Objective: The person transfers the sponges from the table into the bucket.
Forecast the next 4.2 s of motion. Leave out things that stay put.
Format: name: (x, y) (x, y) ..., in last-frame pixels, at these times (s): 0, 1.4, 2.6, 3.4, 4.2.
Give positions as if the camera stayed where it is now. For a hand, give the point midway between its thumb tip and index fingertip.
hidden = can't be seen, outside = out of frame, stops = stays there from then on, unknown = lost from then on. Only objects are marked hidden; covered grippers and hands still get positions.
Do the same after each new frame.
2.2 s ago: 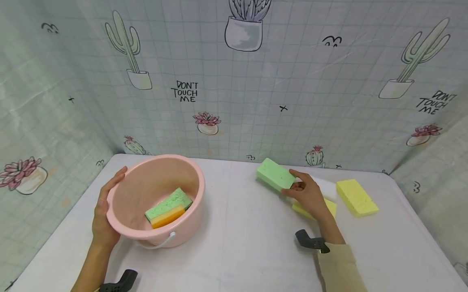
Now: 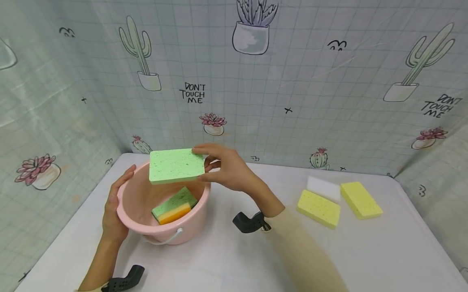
light green sponge: (177, 165) (159, 195) (157, 198) (170, 208) (170, 208)
right hand: (195, 166) (171, 187) (165, 184) (174, 178) (227, 169)

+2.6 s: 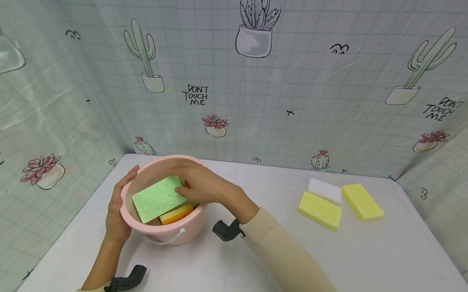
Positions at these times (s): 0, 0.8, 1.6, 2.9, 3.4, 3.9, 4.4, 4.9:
light green sponge: (160, 199) (173, 208) stops
right hand: (168, 184) (177, 178) (229, 171) (319, 208) (335, 215) stops

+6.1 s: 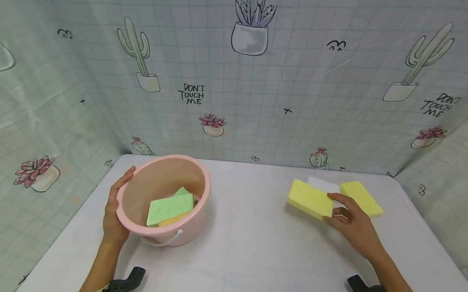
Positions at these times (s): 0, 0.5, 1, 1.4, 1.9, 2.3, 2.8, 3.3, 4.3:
yellow sponge: (310, 200) (290, 188) (267, 178) (250, 173) (223, 172) (195, 174) (169, 182) (158, 189) (161, 204)
right hand: (325, 206) (306, 194) (283, 185) (266, 179) (240, 178) (214, 178) (188, 182) (175, 185) (165, 187)

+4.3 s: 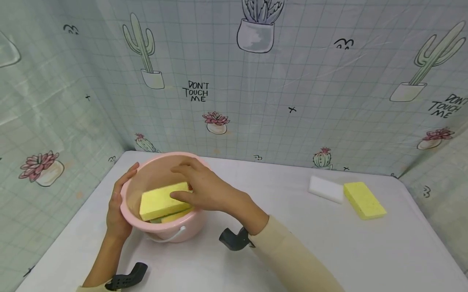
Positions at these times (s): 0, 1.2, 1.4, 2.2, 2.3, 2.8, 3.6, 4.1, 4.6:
right hand: (169, 184) (225, 175) (234, 174) (280, 177) (286, 178) (316, 192) (361, 202) (376, 211) (378, 213)

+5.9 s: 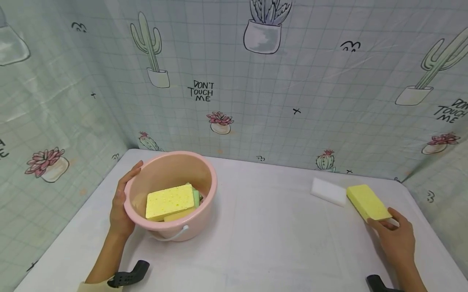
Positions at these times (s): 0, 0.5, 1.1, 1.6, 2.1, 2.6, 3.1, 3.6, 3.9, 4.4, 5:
yellow sponge: (369, 203) (371, 196) (356, 183) (342, 174) (324, 167) (303, 161) (281, 159) (259, 156) (237, 157) (209, 167) (173, 182)
right hand: (384, 216) (387, 207) (372, 193) (359, 183) (341, 176) (318, 172) (297, 169) (275, 165) (255, 165) (227, 171) (194, 181)

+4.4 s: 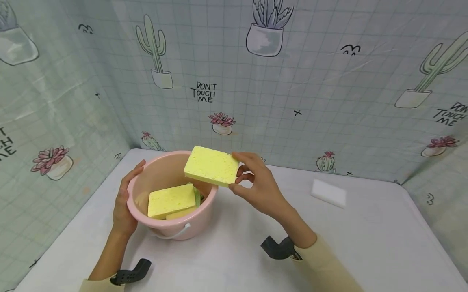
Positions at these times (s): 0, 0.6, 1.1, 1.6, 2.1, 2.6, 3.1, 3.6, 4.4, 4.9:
yellow sponge: (211, 166) (175, 181) (163, 188) (163, 191) (163, 191) (171, 199) stops
right hand: (229, 171) (196, 180) (181, 183) (180, 185) (174, 188) (191, 181) (236, 177) (287, 176) (336, 178) (361, 188)

